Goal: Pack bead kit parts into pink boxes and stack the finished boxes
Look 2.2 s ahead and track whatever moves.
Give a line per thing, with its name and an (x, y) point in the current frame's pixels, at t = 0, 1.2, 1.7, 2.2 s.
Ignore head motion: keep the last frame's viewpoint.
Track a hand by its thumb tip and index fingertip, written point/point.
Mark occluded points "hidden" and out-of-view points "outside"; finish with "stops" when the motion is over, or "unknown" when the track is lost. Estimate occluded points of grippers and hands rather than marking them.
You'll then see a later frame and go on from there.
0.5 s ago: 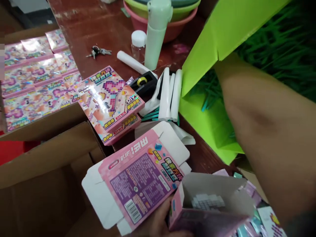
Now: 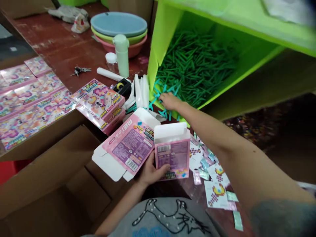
pink bead kit box: (172, 153) (203, 199) (229, 207) (249, 210)
teal toy hammer: hidden (229, 180) (254, 216) (226, 195)
left hand: (169, 166)/(163, 152) (186, 209)/(182, 190) (228, 235)/(206, 196) (224, 222)/(204, 187)
right hand: (161, 103)/(158, 101) (233, 184)/(233, 184) outside/(250, 210) outside

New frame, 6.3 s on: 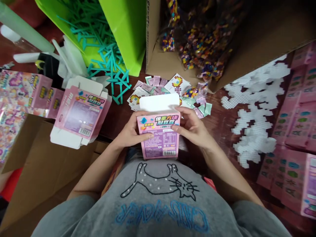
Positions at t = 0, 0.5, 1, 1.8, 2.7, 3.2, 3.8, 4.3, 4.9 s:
pink bead kit box: (159, 130) (165, 133) (164, 130) (137, 134) (138, 140) (139, 130) (156, 139) (139, 131) (133, 128)
pixel pattern card: (177, 106) (177, 106) (177, 106) (194, 124) (227, 104) (227, 102) (170, 113) hidden hidden
white plastic pegboard: hidden hidden hidden hidden hidden (239, 95) (186, 124) (128, 136) (127, 131)
left hand: (152, 135)/(148, 111) (157, 116)/(153, 116) (157, 120)/(154, 117) (121, 137)/(118, 127) (133, 139)/(132, 126) (132, 135)/(123, 125) (153, 141)/(142, 130) (129, 147)/(123, 134) (130, 143)/(122, 135)
right hand: (173, 127)/(174, 109) (176, 119)/(175, 118) (178, 111)/(173, 112) (196, 120)/(194, 119) (224, 111)/(221, 110) (227, 103)/(224, 103) (165, 122)/(154, 107) (120, 93)/(118, 96) (119, 93)/(119, 98)

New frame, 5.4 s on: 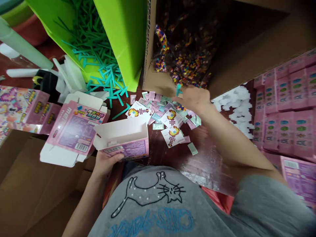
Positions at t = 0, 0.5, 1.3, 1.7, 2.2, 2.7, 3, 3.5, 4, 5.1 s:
pink bead kit box: (123, 140) (152, 142) (200, 168) (177, 147) (170, 147) (168, 145) (168, 144) (168, 147) (168, 144) (166, 141)
teal toy hammer: (178, 90) (188, 109) (188, 118) (215, 123) (189, 133) (185, 121) (179, 125) (178, 121) (184, 131) (164, 137)
small bag of colorful beads: (188, 107) (191, 108) (175, 129) (201, 114) (175, 128) (169, 120) (165, 120) (163, 114) (168, 136) (168, 137)
left hand: (125, 154)/(119, 144) (143, 157)/(133, 143) (173, 175)/(171, 154) (161, 160)/(159, 136) (166, 155)/(157, 137) (164, 152)/(155, 135) (165, 148)/(156, 134) (165, 147)/(156, 133) (163, 154)/(154, 136) (159, 155)/(149, 138)
right hand: (169, 97)/(178, 93) (184, 117)/(188, 108) (180, 137)/(173, 122) (198, 124)/(195, 111) (180, 128)/(173, 117) (169, 120)/(161, 109) (171, 116)/(167, 113) (165, 117)/(168, 114) (171, 139)/(163, 132) (178, 137)/(171, 132)

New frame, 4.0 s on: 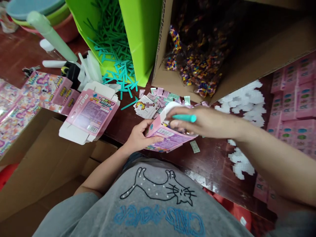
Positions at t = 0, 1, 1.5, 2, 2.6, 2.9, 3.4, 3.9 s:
pink bead kit box: (169, 133) (167, 130) (170, 129) (168, 126) (162, 124) (162, 124) (158, 121) (164, 121)
teal toy hammer: (185, 118) (165, 124) (194, 130) (224, 134) (178, 131) (177, 124) (171, 119) (191, 106)
small bag of colorful beads: (169, 121) (169, 121) (169, 121) (180, 120) (171, 118) (168, 117) (161, 119) (161, 122)
left hand: (163, 141)/(157, 125) (160, 141)/(152, 126) (158, 146)/(151, 129) (157, 140)/(151, 124) (161, 141)/(153, 123) (161, 140)/(151, 123) (161, 136)/(150, 120) (156, 138)/(147, 121)
right hand: (171, 123)/(165, 120) (178, 124)/(173, 120) (202, 129)/(196, 121) (209, 130)/(203, 125) (187, 127)/(179, 115) (183, 123)/(176, 118) (174, 118)/(168, 105) (178, 121)/(179, 105)

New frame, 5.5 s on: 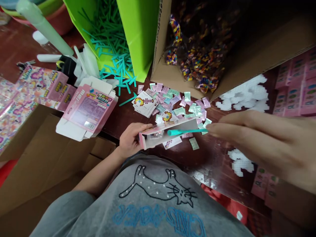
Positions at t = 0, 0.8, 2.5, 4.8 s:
pink bead kit box: (168, 133) (167, 129) (163, 130) outside
left hand: (157, 149)/(150, 126) (156, 139)/(149, 121) (149, 135)/(134, 113) unknown

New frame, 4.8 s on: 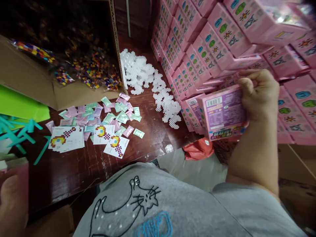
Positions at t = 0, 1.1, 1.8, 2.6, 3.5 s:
pink bead kit box: hidden outside outside (43, 184) (39, 184)
right hand: (234, 76)/(235, 81) (96, 140)/(67, 135) outside (88, 150)/(85, 143) (77, 152)/(75, 151)

